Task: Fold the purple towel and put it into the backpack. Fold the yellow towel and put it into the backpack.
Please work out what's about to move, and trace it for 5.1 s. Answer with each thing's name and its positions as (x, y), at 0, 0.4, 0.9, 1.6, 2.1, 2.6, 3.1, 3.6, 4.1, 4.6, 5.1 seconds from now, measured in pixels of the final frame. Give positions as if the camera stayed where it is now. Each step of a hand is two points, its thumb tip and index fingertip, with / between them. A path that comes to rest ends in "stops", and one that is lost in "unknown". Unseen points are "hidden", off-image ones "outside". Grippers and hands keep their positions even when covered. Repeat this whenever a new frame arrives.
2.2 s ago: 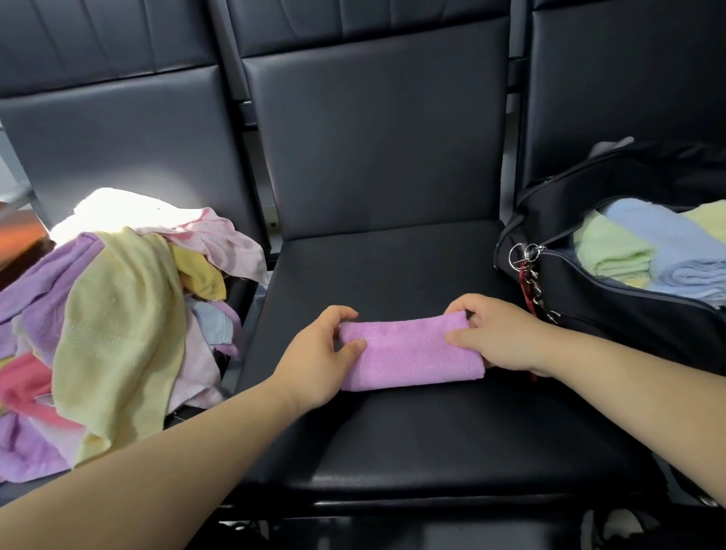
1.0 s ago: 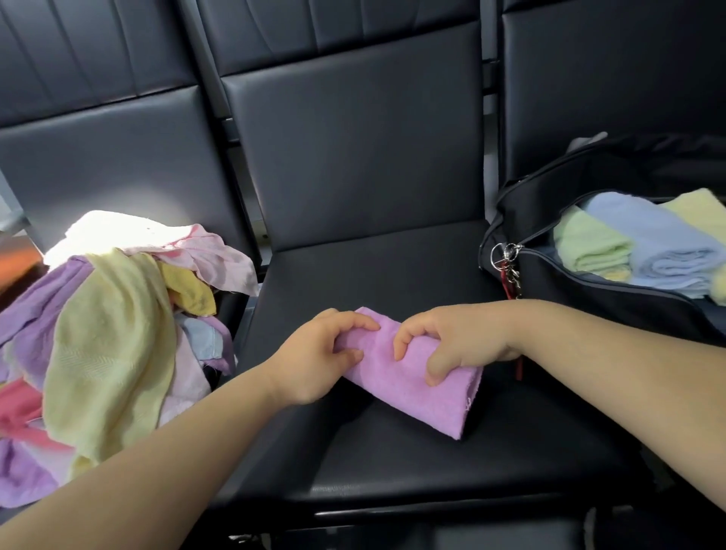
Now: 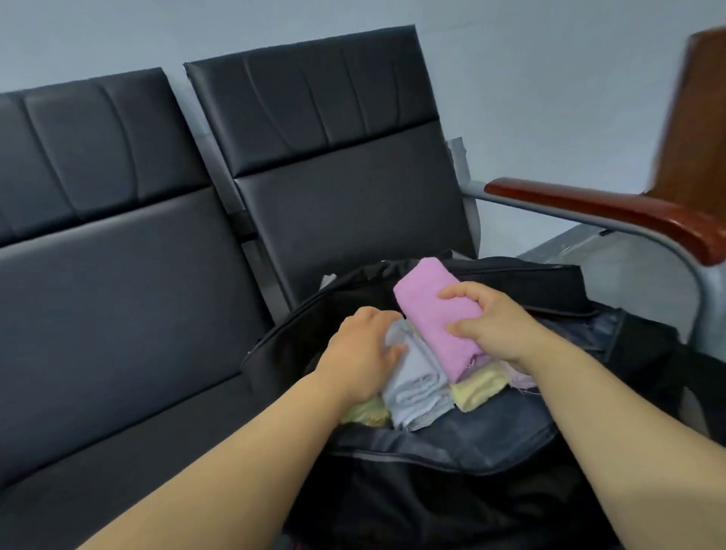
folded pinkish-purple towel: (442, 318) (440, 329) (435, 313) (433, 310) (420, 318) stops
left hand: (403, 345)/(400, 314) (407, 356)/(388, 310) (409, 355)/(380, 289) (403, 356)/(373, 298) (195, 464)/(165, 379) outside outside outside outside outside outside
right hand: (453, 330)/(439, 299) (452, 325)/(439, 303) (414, 323)/(414, 317) (409, 326)/(416, 322) (245, 435)/(258, 366) outside outside outside outside outside/(35, 546) outside

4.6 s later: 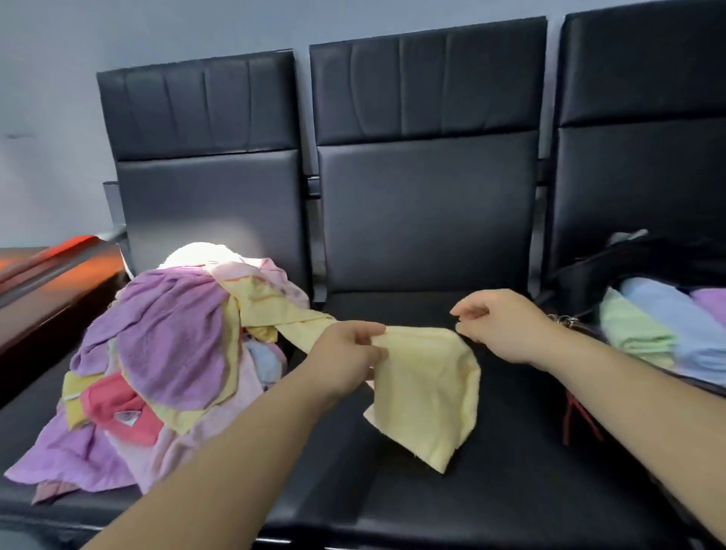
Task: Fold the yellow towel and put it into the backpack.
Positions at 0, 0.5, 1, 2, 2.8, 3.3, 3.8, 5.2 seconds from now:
pale yellow towel: (414, 380) (417, 372) (411, 370) (400, 369) (456, 376) (455, 370) (451, 360) (456, 351)
left hand: (384, 353)/(387, 333) (410, 439)/(424, 417) (402, 420)/(409, 417) (388, 386)/(409, 384) (420, 330)/(430, 333) (415, 327)/(425, 334) (412, 323)/(427, 328) (420, 380)/(428, 369)
right hand: (458, 327)/(448, 317) (449, 453)/(440, 418) (459, 418)/(453, 419) (445, 382)/(439, 376) (474, 339)/(468, 332) (478, 343)/(471, 334) (473, 319)/(463, 320) (477, 329)/(468, 335)

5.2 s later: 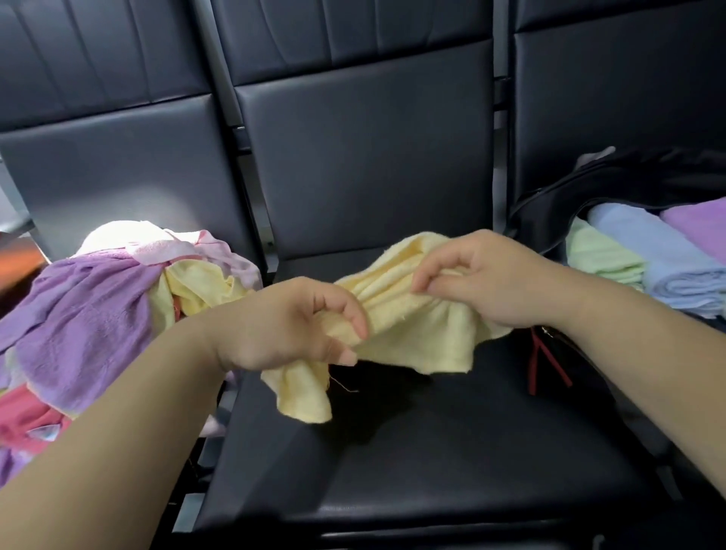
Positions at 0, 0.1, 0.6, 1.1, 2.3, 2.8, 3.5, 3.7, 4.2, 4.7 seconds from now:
pale yellow towel: (395, 315) (386, 303) (389, 307) (390, 325) (367, 283) (364, 293) (323, 29) (345, 124) (380, 367) (383, 400)
left hand: (357, 354)/(365, 341) (351, 318)/(359, 318) (353, 334)/(354, 333) (346, 361)/(352, 350) outside (212, 140)/(258, 119) outside (244, 122)/(273, 107) (319, 364)/(331, 347) (317, 392)/(327, 379)
right hand: (421, 285)/(409, 294) (423, 268)/(412, 278) (425, 282)/(417, 293) (424, 295)/(415, 309) (493, 36)/(390, 28) (458, 142)/(402, 136) outside (429, 99)/(390, 100) (435, 346)/(408, 332) (427, 360)/(413, 350)

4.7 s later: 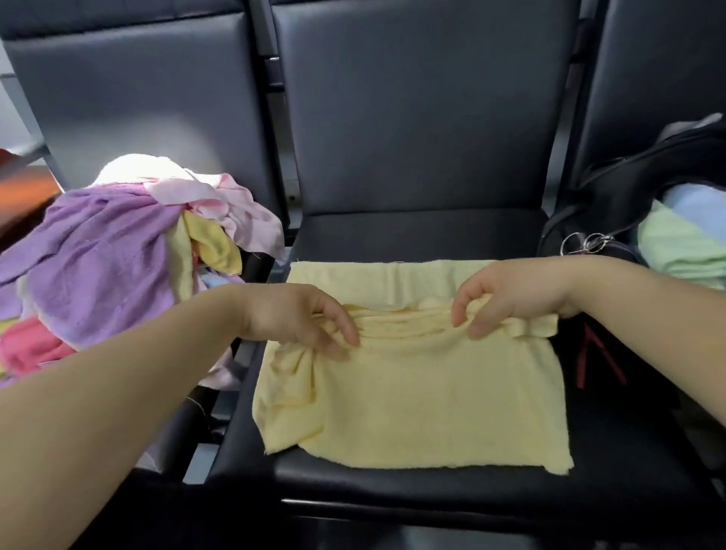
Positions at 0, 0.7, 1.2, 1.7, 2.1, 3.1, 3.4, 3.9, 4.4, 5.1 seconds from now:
pale yellow towel: (414, 374) (397, 423) (395, 414) (394, 404) (395, 404) (391, 400) (387, 401) (361, 180) (397, 228) (393, 321)
left hand: (343, 357)/(354, 345) (319, 342)/(327, 341) (290, 290)/(302, 297) (291, 288)/(298, 293) (288, 287)/(297, 291) (268, 270)/(266, 270) (235, 262)/(223, 262) (154, 49)/(147, 44) (216, 203)/(217, 201) (269, 261)/(271, 261)
right hand: (467, 338)/(452, 326) (446, 358)/(437, 342) (464, 309)/(461, 303) (498, 303)/(480, 301) (500, 292)/(485, 290) (490, 288)/(480, 275) (495, 271)/(498, 259) outside (561, 178)/(556, 167) (496, 241)/(493, 235)

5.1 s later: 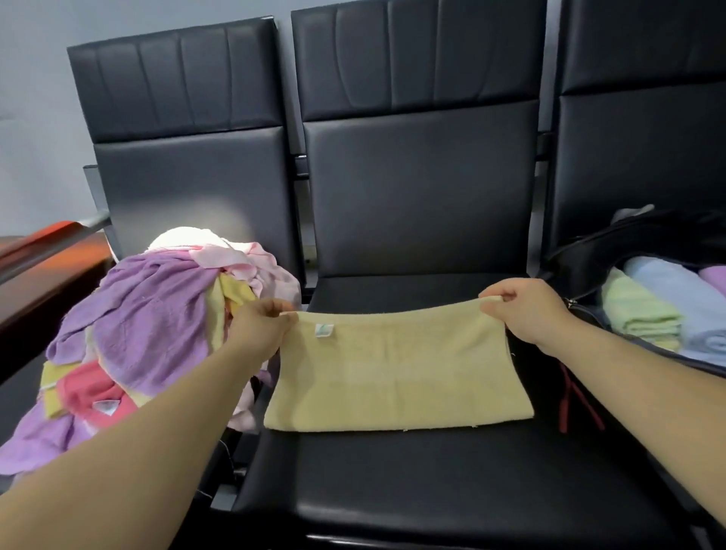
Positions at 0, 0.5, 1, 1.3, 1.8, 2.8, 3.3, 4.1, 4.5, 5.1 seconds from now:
pale yellow towel: (397, 370) (412, 375) (432, 372) (440, 370) (443, 360) (442, 435) (439, 434) (422, 384) (421, 382) (433, 390)
left hand: (292, 316)/(294, 316) (396, 385)/(394, 363) (394, 368)/(378, 338) (434, 459)/(446, 429) (398, 385)/(404, 382) (371, 366)/(378, 371) (368, 371)/(376, 371) (388, 396)/(400, 380) (399, 432)/(401, 390) (375, 387)/(382, 370)
right hand: (483, 301)/(480, 296) (466, 357)/(453, 353) (473, 425)/(462, 419) (493, 449)/(480, 426) (502, 425)/(485, 403) (486, 367)/(476, 360) (463, 364)/(476, 367) (459, 433)/(445, 394) (461, 398)/(444, 386) (493, 416)/(463, 374)

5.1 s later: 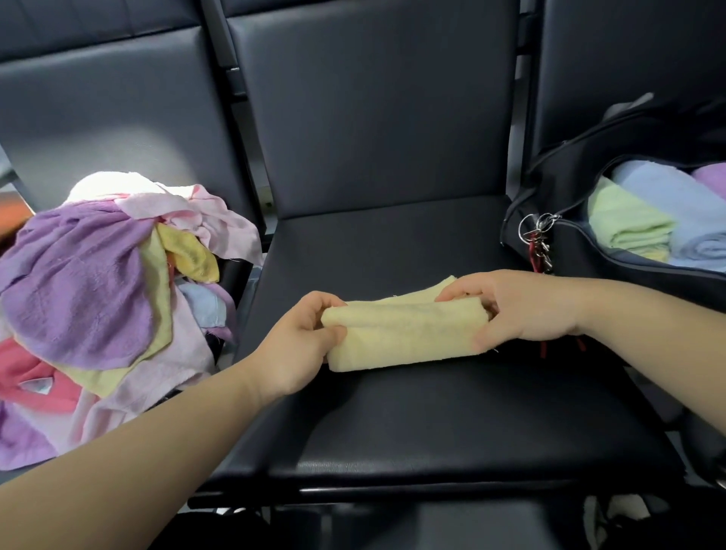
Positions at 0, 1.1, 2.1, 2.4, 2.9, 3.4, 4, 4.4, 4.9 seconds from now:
pale yellow towel: (405, 330) (397, 308) (627, 246) outside outside outside outside outside outside
left hand: (341, 333)/(347, 315) (346, 306)/(362, 302) (452, 242)/(475, 211) (642, 169)/(672, 137) outside outside outside outside (483, 199)/(471, 132)
right hand: (470, 351)/(438, 310) (453, 316)/(413, 319) (528, 272)/(518, 245) outside/(718, 174) outside outside outside outside (553, 202)/(558, 154)

